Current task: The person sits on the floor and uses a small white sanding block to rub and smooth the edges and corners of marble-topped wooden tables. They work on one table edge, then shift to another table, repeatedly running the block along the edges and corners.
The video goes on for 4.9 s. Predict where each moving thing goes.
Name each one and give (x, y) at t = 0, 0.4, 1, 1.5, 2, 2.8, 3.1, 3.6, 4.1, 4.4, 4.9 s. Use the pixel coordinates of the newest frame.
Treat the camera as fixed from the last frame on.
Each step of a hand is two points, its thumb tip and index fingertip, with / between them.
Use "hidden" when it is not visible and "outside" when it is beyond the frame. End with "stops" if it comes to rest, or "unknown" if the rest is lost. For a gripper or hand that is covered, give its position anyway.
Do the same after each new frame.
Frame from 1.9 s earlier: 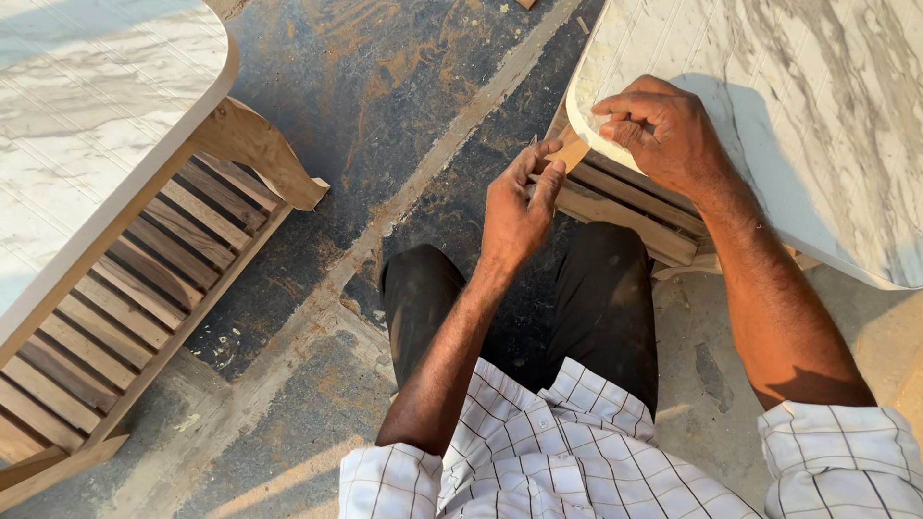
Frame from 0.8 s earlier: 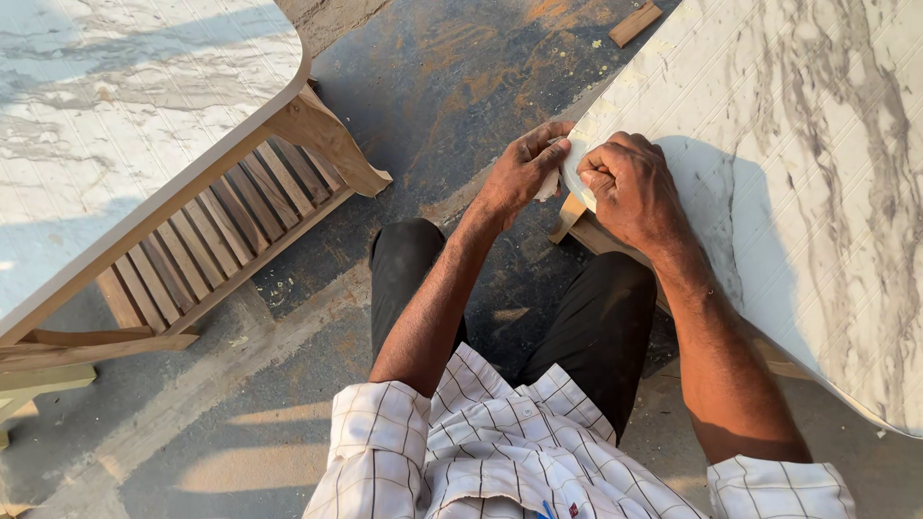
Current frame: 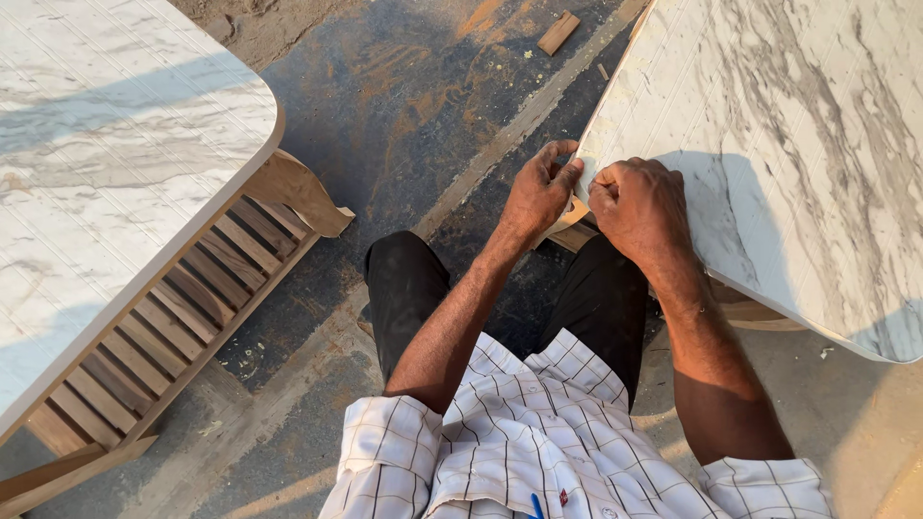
crumpled wad of white masking tape: (561, 177) (562, 167) (558, 216) (563, 229) (573, 221) (524, 215) (545, 269) (535, 281) (529, 287) stops
left hand: (578, 161)/(575, 149) (580, 163)/(577, 149) (562, 163)/(571, 175) (580, 222)/(573, 211) (594, 211)/(579, 216) (508, 201)/(527, 208) (528, 232)/(549, 232) (485, 242)/(520, 228) (528, 242)/(547, 264) stops
right hand: (592, 187)/(600, 187) (600, 188)/(605, 186) (574, 194)/(573, 194) (590, 204)/(599, 199) (601, 208)/(597, 190) (615, 210)/(616, 183) (591, 215)/(592, 205) (533, 290)/(534, 256) (619, 217)/(616, 201) (603, 205)/(610, 202) (615, 209)/(615, 205)

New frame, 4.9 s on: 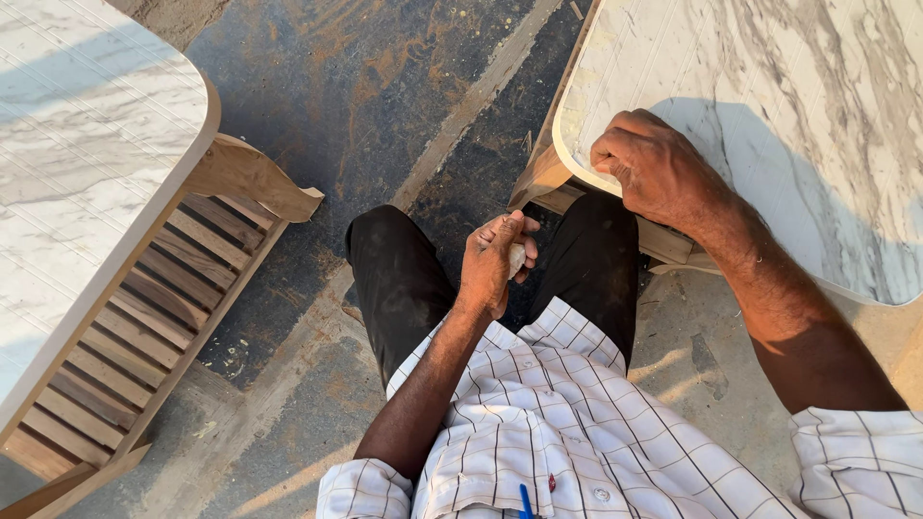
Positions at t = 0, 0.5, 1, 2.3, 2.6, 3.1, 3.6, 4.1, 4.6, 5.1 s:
crumpled wad of white masking tape: (516, 259) (517, 262) (498, 253) (505, 253) (505, 258) (514, 256) (505, 258) (493, 238) (512, 260) (497, 260)
left hand: (514, 213)/(532, 231) (520, 218)/(536, 235) (488, 221)/(505, 223) (527, 236)/(525, 226) (519, 231)/(523, 233) (518, 237)/(524, 232) (506, 239)/(512, 238) (472, 225)/(492, 218) (499, 216)/(521, 240) (486, 222)/(510, 239)
right hand: (607, 170)/(607, 165) (604, 185)/(613, 177) (558, 233)/(558, 218) (621, 175)/(622, 167) (629, 177)/(634, 165) (610, 204)/(609, 208) (624, 225)/(613, 220) (546, 237)/(536, 242) (597, 166)/(594, 150) (599, 162)/(595, 149)

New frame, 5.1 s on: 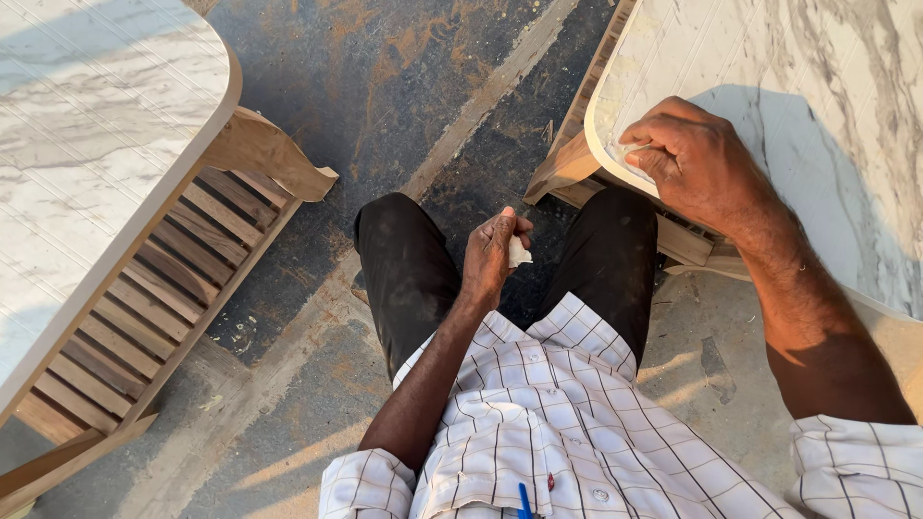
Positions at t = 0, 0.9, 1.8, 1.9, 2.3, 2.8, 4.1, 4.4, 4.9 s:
crumpled wad of white masking tape: (518, 252) (525, 253) (581, 199) (577, 199) (556, 189) (514, 224) (523, 241) (518, 247) (546, 254)
left hand: (509, 213)/(532, 232) (517, 214)/(536, 232) (607, 183)/(613, 187) (604, 186)/(608, 189) (562, 186)/(560, 189) (520, 220)/(519, 233) (528, 237)/(529, 250) (525, 240)/(528, 252) (559, 248)/(566, 244)
right hand: (635, 156)/(633, 143) (637, 144)/(642, 146) (606, 214)/(604, 204) (601, 215)/(604, 199) (640, 191)/(617, 163) (652, 185)/(631, 170) (643, 205)/(636, 207) (647, 232)/(647, 237) (586, 246)/(598, 235)

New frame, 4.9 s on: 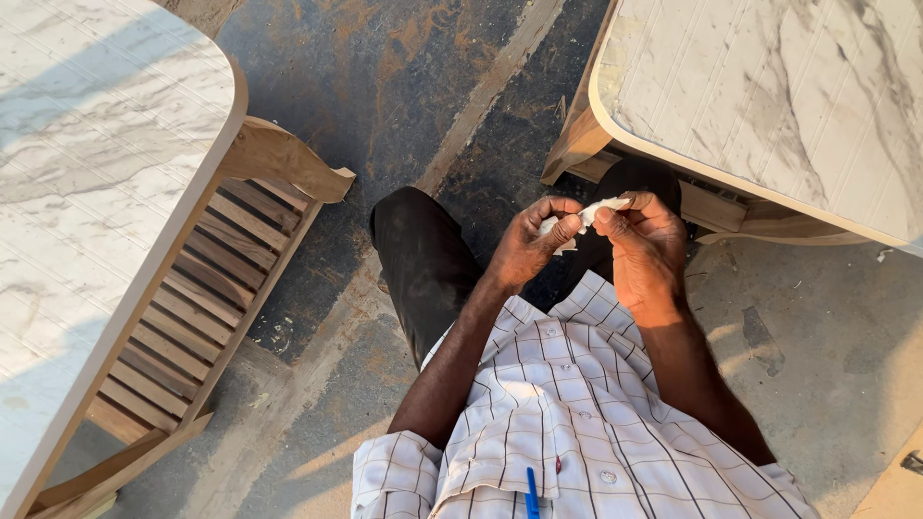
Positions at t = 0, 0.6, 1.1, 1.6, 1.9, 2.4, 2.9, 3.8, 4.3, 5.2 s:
crumpled wad of white masking tape: (562, 228) (560, 233) (559, 221) (562, 255) (610, 202) hidden hidden hidden hidden outside
left hand: (576, 220)/(583, 215) (530, 193)/(559, 185) (548, 242)/(557, 192) (542, 196)/(579, 177) (639, 151)/(639, 175) outside outside outside outside outside
right hand: (603, 215)/(614, 203) (563, 272)/(567, 251) (591, 226)/(595, 215) (545, 263)/(564, 216) (763, 195)/(789, 121) (881, 104)/outside (909, 101)/outside (817, 77)/(859, 116) outside/(780, 47) (562, 159)/(565, 170)

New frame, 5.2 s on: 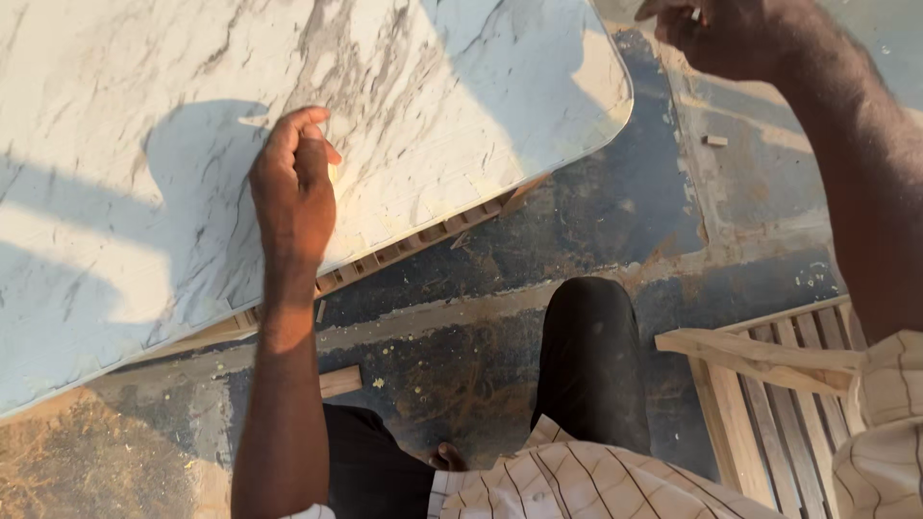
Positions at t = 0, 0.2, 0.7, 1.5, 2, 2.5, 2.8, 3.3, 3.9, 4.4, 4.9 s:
crumpled wad of white masking tape: (312, 147) (320, 152) (340, 163) (371, 180) (361, 180) (379, 173) (370, 177) (371, 200) (327, 155) (371, 178) (373, 175)
left hand: (317, 128)/(329, 115) (395, 149)/(395, 138) (398, 147)/(395, 136) (383, 152)/(380, 141) (378, 154)/(377, 142) (390, 150)/(385, 137) (383, 155)/(381, 140) (370, 170)/(366, 117) (340, 136)/(339, 124) (360, 140)/(385, 159) (361, 126)/(386, 153)
right hand: (658, 42)/(653, 41) (652, 99)/(635, 81) (604, 90)/(588, 87) (588, 105)/(592, 109) (579, 110)/(584, 113) (647, 107)/(644, 99) (629, 105)/(629, 102) (583, 157)/(619, 136) (559, 126)/(546, 103) (597, 93)/(593, 88) (611, 73)/(609, 75)

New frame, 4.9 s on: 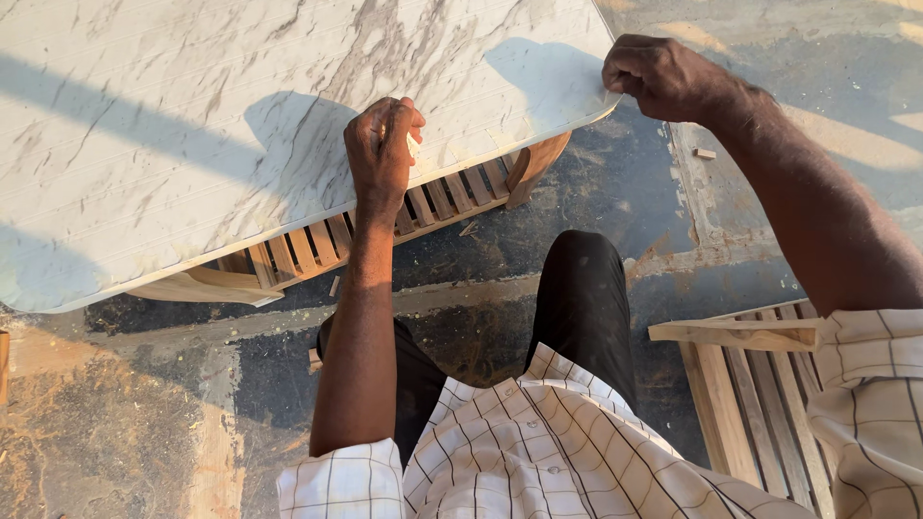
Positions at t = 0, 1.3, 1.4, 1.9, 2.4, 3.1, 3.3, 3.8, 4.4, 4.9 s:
crumpled wad of white masking tape: (410, 146) (396, 138) (400, 146) (404, 142) (391, 135) (398, 133) (397, 130) (398, 130) (404, 136) (403, 145)
left hand: (405, 102)/(421, 129) (413, 117)/(409, 89) (407, 116)/(410, 90) (384, 104)/(386, 66) (417, 116)/(406, 81) (420, 114)/(414, 81) (419, 117)/(413, 85) (421, 118)/(414, 84) (417, 119)/(413, 86) (401, 102)/(414, 94)
right hand: (610, 81)/(608, 82) (436, 136)/(436, 150) (424, 148)/(428, 158) (612, 90)/(609, 81) (588, 103)/(585, 96) (602, 97)/(588, 95) (599, 99)/(590, 94) (611, 89)/(593, 86) (602, 105)/(590, 99) (609, 157)/(605, 158)

